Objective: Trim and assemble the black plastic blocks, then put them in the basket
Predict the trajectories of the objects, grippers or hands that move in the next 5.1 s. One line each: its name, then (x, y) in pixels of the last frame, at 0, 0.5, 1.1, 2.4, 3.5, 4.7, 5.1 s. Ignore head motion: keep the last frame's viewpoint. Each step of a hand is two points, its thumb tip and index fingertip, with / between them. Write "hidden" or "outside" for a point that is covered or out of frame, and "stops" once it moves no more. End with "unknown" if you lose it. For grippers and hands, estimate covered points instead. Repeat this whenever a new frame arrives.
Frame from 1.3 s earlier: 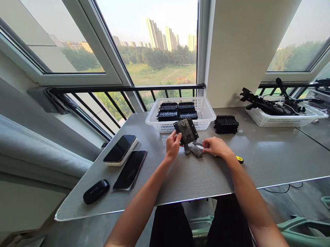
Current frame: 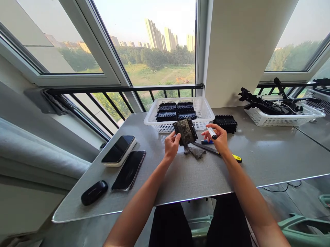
black plastic block: (185, 132) (189, 134) (191, 134) (193, 138) (186, 135) (189, 136) (189, 124)
white marker pen: (212, 133) (205, 133) (202, 135) (210, 139) (215, 127) (208, 145) (208, 145)
left hand: (181, 134)/(182, 135) (186, 136)/(187, 137) (187, 137)/(189, 136) (190, 139)/(192, 139) (180, 135)/(181, 140) (183, 135)/(183, 141) (184, 120)/(182, 115)
right hand: (206, 132)/(204, 128) (195, 139)/(196, 142) (194, 141)/(196, 144) (201, 137)/(198, 132) (205, 133)/(211, 121) (205, 130)/(202, 129) (197, 115)/(197, 121)

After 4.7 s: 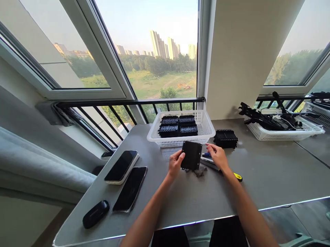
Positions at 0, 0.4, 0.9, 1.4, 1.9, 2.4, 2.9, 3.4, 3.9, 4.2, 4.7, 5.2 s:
black plastic block: (191, 155) (192, 144) (188, 127) stops
black plastic block: (225, 134) (225, 134) (225, 134) (225, 134) (225, 134) (224, 135) (234, 133) (244, 140) (238, 142) stops
left hand: (186, 154)/(186, 159) (187, 141)/(185, 135) (180, 126)/(180, 121) (180, 127)/(180, 123) (172, 134)/(173, 131) (177, 180)/(180, 176) (143, 186)/(138, 182) (143, 186)/(136, 185) (141, 196)/(132, 191) (150, 184)/(141, 172) (139, 197)/(127, 188) (140, 196)/(126, 188)
right hand: (207, 148)/(204, 146) (200, 135)/(199, 139) (195, 125)/(195, 126) (194, 126)/(195, 127) (207, 125)/(204, 123) (228, 141)/(223, 138) (236, 144)/(232, 139) (243, 153)/(240, 147) (239, 153)/(236, 148) stops

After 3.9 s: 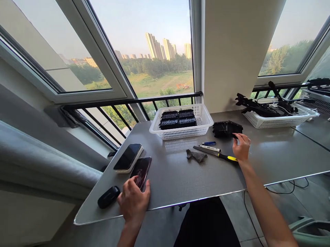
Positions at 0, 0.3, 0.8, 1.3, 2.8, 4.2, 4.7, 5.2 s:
left hand: (146, 180)/(138, 176) (153, 170)/(145, 160) (144, 180)/(133, 173) (145, 179)/(132, 173) (147, 173)/(132, 163) (150, 174)/(136, 163) (149, 176)/(138, 166) (150, 177)/(138, 166)

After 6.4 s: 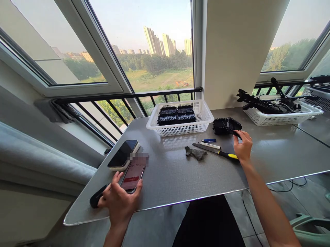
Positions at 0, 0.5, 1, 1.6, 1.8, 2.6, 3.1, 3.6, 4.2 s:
black plastic block: (235, 125) (235, 125) (235, 125) (235, 124) (216, 128) (183, 127) (182, 130) (184, 131) (184, 132)
small blue lighter: (209, 141) (209, 141) (209, 141) (209, 141) (209, 141) (205, 141) (205, 135) (205, 130) (201, 135)
left hand: (140, 179)/(118, 172) (142, 173)/(115, 168) (145, 167)/(121, 163) (148, 167)/(135, 163) (169, 158)/(167, 150) (175, 133)/(175, 130) (173, 136)/(174, 132) (177, 138)/(176, 134) (177, 139)/(176, 134)
right hand: (235, 135)/(233, 132) (235, 135)/(233, 132) (235, 135)/(233, 132) (232, 136)/(230, 131) (215, 140)/(210, 135) (209, 142)/(207, 142) (207, 137)/(206, 136) (201, 132)/(200, 130) (202, 131)/(202, 135)

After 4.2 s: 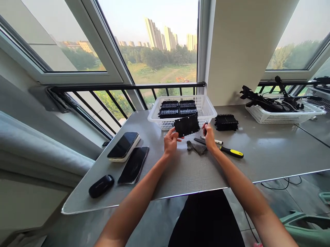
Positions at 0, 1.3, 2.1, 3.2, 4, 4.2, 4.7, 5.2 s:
black plastic block: (187, 126) (198, 132) (196, 131) (197, 131) (189, 126) (188, 128) (190, 133) (189, 133)
small blue lighter: (205, 128) (192, 143) (197, 139) (195, 140) (200, 133) (203, 132) (204, 132) (195, 135)
left hand: (179, 132)/(179, 127) (188, 137)/(188, 134) (187, 137)/(186, 133) (187, 137)/(187, 133) (183, 133)/(176, 126) (190, 139)/(183, 129) (186, 134)/(186, 132) (186, 135)/(185, 133)
right hand: (206, 124)/(205, 129) (191, 137)/(192, 143) (197, 133)/(198, 139) (195, 134)/(196, 140) (192, 133)/(197, 135) (193, 132)/(198, 134) (196, 131)/(200, 133) (192, 133)/(193, 139)

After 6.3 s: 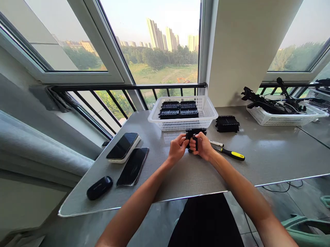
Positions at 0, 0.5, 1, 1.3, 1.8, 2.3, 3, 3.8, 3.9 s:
black plastic block: (195, 134) (194, 134) (194, 134) (194, 133) (180, 128) (181, 127) (187, 128) stops
small blue lighter: (196, 142) (198, 140) (197, 140) (195, 141) (196, 137) (201, 134) (209, 132) (207, 132) (202, 134)
left hand: (190, 140)/(189, 138) (189, 140)/(189, 137) (189, 140)/(189, 137) (189, 140)/(189, 136) (175, 132)/(174, 131) (181, 134)/(172, 127) (177, 131)/(176, 131) stops
right hand: (194, 136)/(195, 142) (198, 134)/(198, 139) (197, 134)/(196, 140) (195, 133)/(194, 141) (186, 141)/(194, 141) (190, 135)/(197, 135) (199, 132)/(205, 132) (199, 131)/(201, 135) (194, 132)/(197, 138)

